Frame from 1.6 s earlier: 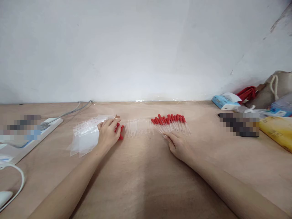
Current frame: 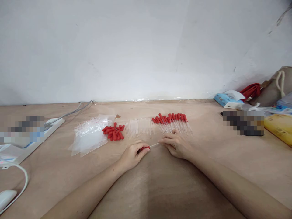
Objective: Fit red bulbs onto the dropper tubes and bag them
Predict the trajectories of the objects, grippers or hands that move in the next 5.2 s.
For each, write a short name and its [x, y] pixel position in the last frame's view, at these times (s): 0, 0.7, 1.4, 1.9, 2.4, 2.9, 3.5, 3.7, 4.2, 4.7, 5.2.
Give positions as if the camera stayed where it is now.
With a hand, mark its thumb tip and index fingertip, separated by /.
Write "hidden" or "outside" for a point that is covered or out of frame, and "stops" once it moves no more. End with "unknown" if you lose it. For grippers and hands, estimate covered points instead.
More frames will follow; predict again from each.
red rubber bulb: [145, 148] [146, 143] [165, 119] hidden hidden hidden hidden hidden hidden hidden hidden
clear dropper tube: [156, 145] [156, 145] [169, 127] hidden hidden hidden hidden hidden hidden hidden hidden
clear dropper tube: hidden hidden hidden hidden [157, 124] [163, 132] [165, 132] [163, 134] [159, 139] [156, 143] [156, 144]
left hand: [149, 148]/[150, 150] [147, 145]/[150, 140] [144, 144]/[146, 143] [123, 126]/[123, 127] [121, 127]/[121, 130] [122, 125]/[123, 125] [146, 144]/[149, 138] [143, 141]/[149, 136] [147, 144]/[144, 141] [149, 145]/[151, 140] [149, 147]/[151, 146]
right hand: [165, 142]/[160, 144] [162, 145]/[162, 148] [168, 123]/[170, 125] [154, 127]/[157, 130] [161, 128]/[163, 130] [170, 136]/[168, 134] [172, 136]/[169, 135] [170, 137]/[165, 134] [166, 140]/[162, 139] [164, 143]/[158, 143] [167, 145]/[158, 144]

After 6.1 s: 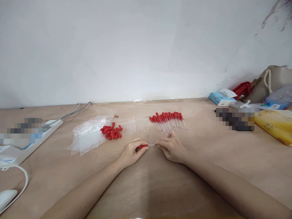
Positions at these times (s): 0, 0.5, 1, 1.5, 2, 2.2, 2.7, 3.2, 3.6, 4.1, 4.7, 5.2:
red rubber bulb: [143, 147] [143, 148] [163, 113] hidden hidden hidden hidden hidden hidden hidden hidden hidden
clear dropper tube: [153, 145] [153, 146] [168, 120] hidden hidden hidden hidden hidden hidden hidden hidden hidden
red rubber bulb: hidden hidden hidden hidden hidden [108, 128] [136, 142] [141, 143] [145, 145] [145, 147] [146, 151] [147, 148]
clear dropper tube: hidden hidden hidden hidden hidden hidden [160, 134] [157, 141] [155, 144] [154, 147] [155, 150] [155, 151]
left hand: [147, 148]/[150, 147] [148, 149]/[150, 148] [123, 127]/[123, 126] [115, 128]/[116, 128] [115, 129]/[112, 134] [116, 127]/[111, 132] [138, 133]/[133, 136] [142, 145]/[143, 146] [146, 147]/[151, 146] [147, 149]/[150, 148] [149, 152]/[149, 154] [147, 149]/[149, 146]
right hand: [161, 144]/[155, 146] [158, 146]/[155, 148] [168, 120]/[170, 125] [153, 123]/[155, 126] [150, 125]/[150, 126] [156, 127]/[156, 128] [168, 137]/[164, 136] [165, 143]/[160, 141] [164, 146]/[158, 145] [163, 148]/[158, 147] [161, 149]/[159, 152] [160, 151]/[162, 156]

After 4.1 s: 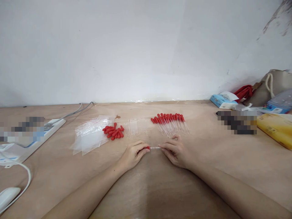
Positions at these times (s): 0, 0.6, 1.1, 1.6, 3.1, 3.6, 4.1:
red rubber bulb: hidden hidden hidden hidden [113, 121] [150, 146] [148, 145]
left hand: [149, 149]/[152, 149] [150, 153]/[150, 155] [148, 150]/[151, 147] [119, 134]/[120, 133] [115, 123]/[116, 119] [152, 148]/[152, 148] [151, 147]/[152, 146]
right hand: [165, 149]/[159, 148] [162, 151]/[160, 153] [162, 152]/[163, 158] [173, 122]/[176, 127] unknown

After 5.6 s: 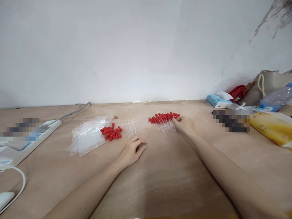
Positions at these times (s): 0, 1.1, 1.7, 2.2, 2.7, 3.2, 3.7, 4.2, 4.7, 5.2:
red rubber bulb: hidden hidden [105, 129] [135, 133] [145, 142] [144, 144] [148, 151] [148, 152] [161, 117] [156, 116]
clear dropper tube: hidden hidden [162, 133] [161, 134] [156, 141] [154, 143] [157, 148] [157, 150] [167, 123] [159, 123]
left hand: [145, 146]/[148, 145] [126, 129]/[123, 132] [109, 131]/[108, 132] [134, 134]/[137, 133] [146, 144]/[147, 143] [147, 145]/[148, 145] [150, 151]/[152, 151] [151, 154]/[153, 153] [145, 146]/[147, 140] [146, 147]/[148, 145]
right hand: [174, 120]/[176, 123] [152, 125]/[154, 126] [168, 135]/[169, 138] [166, 137]/[163, 136] [162, 143]/[158, 142] [160, 146]/[155, 144] [165, 146]/[158, 147] [160, 149]/[158, 152] [166, 127]/[168, 133] [157, 123]/[160, 127]

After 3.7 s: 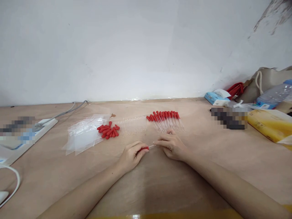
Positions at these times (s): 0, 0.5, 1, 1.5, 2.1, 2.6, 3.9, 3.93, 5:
red rubber bulb: [145, 148] [145, 150] [158, 115] [153, 114] hidden hidden hidden hidden hidden
clear dropper tube: [154, 146] [154, 148] [164, 121] [157, 121] hidden hidden hidden hidden hidden
red rubber bulb: hidden hidden hidden hidden hidden hidden [124, 127] [124, 128] [140, 142]
clear dropper tube: hidden hidden hidden hidden hidden hidden [159, 132] [159, 132] [150, 141]
left hand: [147, 149]/[149, 149] [148, 152]/[150, 151] [142, 144]/[144, 138] [143, 145]/[145, 143] [143, 145]/[145, 143] [139, 140]/[139, 139] [119, 128]/[123, 127] [122, 130]/[126, 129] [143, 144]/[143, 142]
right hand: [162, 143]/[154, 145] [157, 147]/[155, 149] [163, 125]/[165, 130] [154, 121]/[157, 125] [151, 120]/[156, 123] [145, 124]/[148, 125] [164, 136]/[163, 135] [165, 136]/[163, 134] [160, 144]/[155, 143]

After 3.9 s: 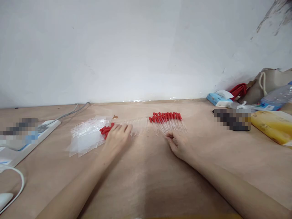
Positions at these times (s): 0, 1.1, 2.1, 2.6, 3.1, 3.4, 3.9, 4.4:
red rubber bulb: [127, 129] [143, 143] [145, 152] [145, 142] [144, 149] [148, 138] [173, 115] hidden
clear dropper tube: [162, 133] [154, 143] [154, 151] [155, 142] [154, 147] [158, 139] [177, 121] hidden
left hand: [125, 131]/[128, 131] [147, 146]/[146, 144] [150, 154]/[150, 154] [144, 148]/[144, 137] [146, 151]/[148, 148] [144, 148]/[145, 136] [140, 143]/[143, 141] [142, 144]/[139, 142]
right hand: [168, 138]/[166, 136] [163, 145]/[159, 145] [157, 152]/[155, 155] [162, 142]/[160, 146] [160, 146]/[157, 149] [164, 139]/[163, 142] [177, 120]/[177, 123] [163, 123]/[162, 124]

